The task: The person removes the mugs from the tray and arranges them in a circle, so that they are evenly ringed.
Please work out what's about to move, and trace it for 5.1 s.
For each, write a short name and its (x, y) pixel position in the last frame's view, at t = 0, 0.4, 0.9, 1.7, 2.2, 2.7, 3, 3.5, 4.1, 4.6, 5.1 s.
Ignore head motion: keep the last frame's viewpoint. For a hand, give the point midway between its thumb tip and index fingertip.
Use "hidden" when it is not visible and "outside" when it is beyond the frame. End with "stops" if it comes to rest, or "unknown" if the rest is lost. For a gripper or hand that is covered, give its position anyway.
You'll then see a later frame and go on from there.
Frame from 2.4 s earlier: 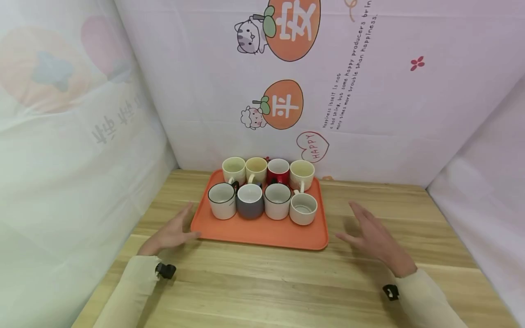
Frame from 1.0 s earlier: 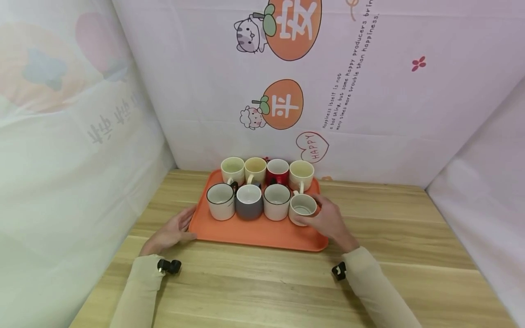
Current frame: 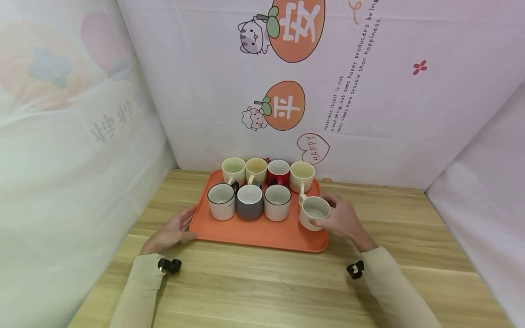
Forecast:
small off-white mug: (315, 213) (335, 207) (358, 195) (368, 191) stops
right hand: (318, 210) (340, 204) (364, 193) (373, 189) (376, 190) (378, 187) (366, 188) (324, 194) (287, 195) (280, 198) (281, 197)

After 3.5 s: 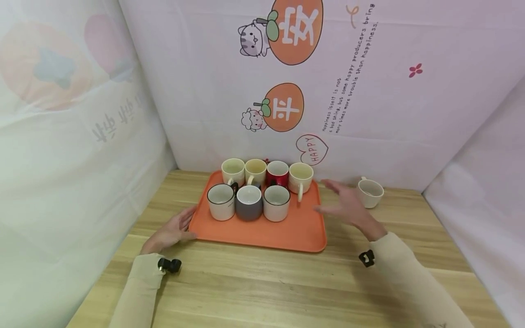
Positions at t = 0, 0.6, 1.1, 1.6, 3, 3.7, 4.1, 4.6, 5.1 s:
white mug with black rim: (276, 203) (276, 203) (276, 203) (277, 204) (338, 208) (348, 207) (351, 202) stops
right hand: (323, 194) (286, 196) (279, 198) (280, 197) (342, 200) (354, 200) (358, 196) (359, 193) (356, 188)

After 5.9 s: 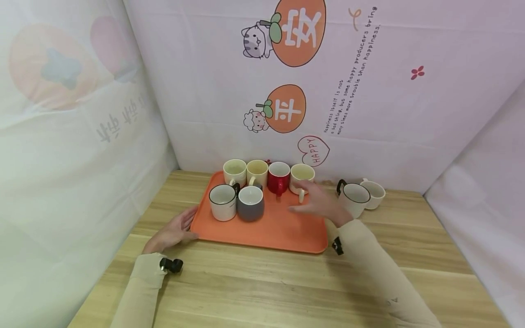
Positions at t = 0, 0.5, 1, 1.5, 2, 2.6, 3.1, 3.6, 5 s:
dark gray mug: (250, 204) (250, 204) (251, 203) (251, 205) (261, 211) (294, 227) (345, 238) (391, 234) (398, 206)
right hand: (295, 196) (264, 195) (255, 197) (254, 197) (264, 205) (297, 221) (350, 232) (397, 226) (407, 199)

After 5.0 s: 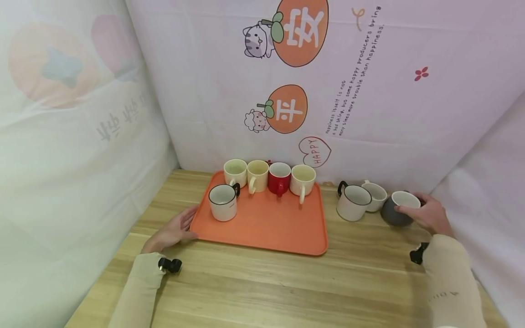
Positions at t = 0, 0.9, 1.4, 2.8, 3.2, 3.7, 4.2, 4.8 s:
white mug with black rim: (222, 202) (222, 202) (222, 202) (223, 202) (222, 202) (224, 207) (241, 218) (280, 226)
right hand: (409, 201) (403, 190) (344, 187) (228, 198) (226, 196) (228, 201) (245, 211) (286, 220)

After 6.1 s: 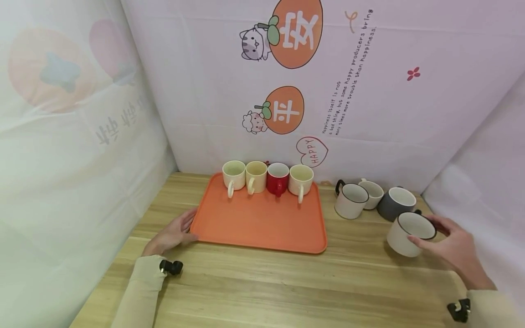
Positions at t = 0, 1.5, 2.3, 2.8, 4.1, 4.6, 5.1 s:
white mug with black rim: (411, 234) (421, 226) stops
right hand: (421, 227) (435, 221) (410, 203) (345, 196) (303, 188) (307, 188) (313, 191)

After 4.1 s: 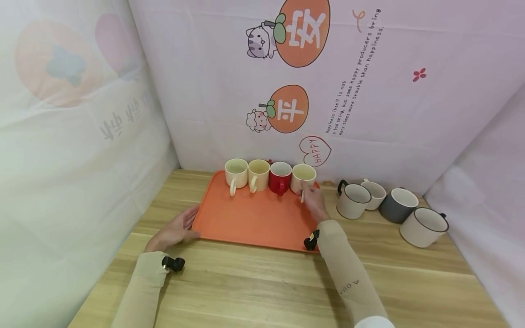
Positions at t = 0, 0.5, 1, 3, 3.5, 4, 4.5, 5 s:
wide cream mug: (304, 179) (304, 179) (304, 185) hidden hidden (427, 253) (423, 252) (423, 252)
right hand: (305, 188) (310, 188) (315, 191) unknown

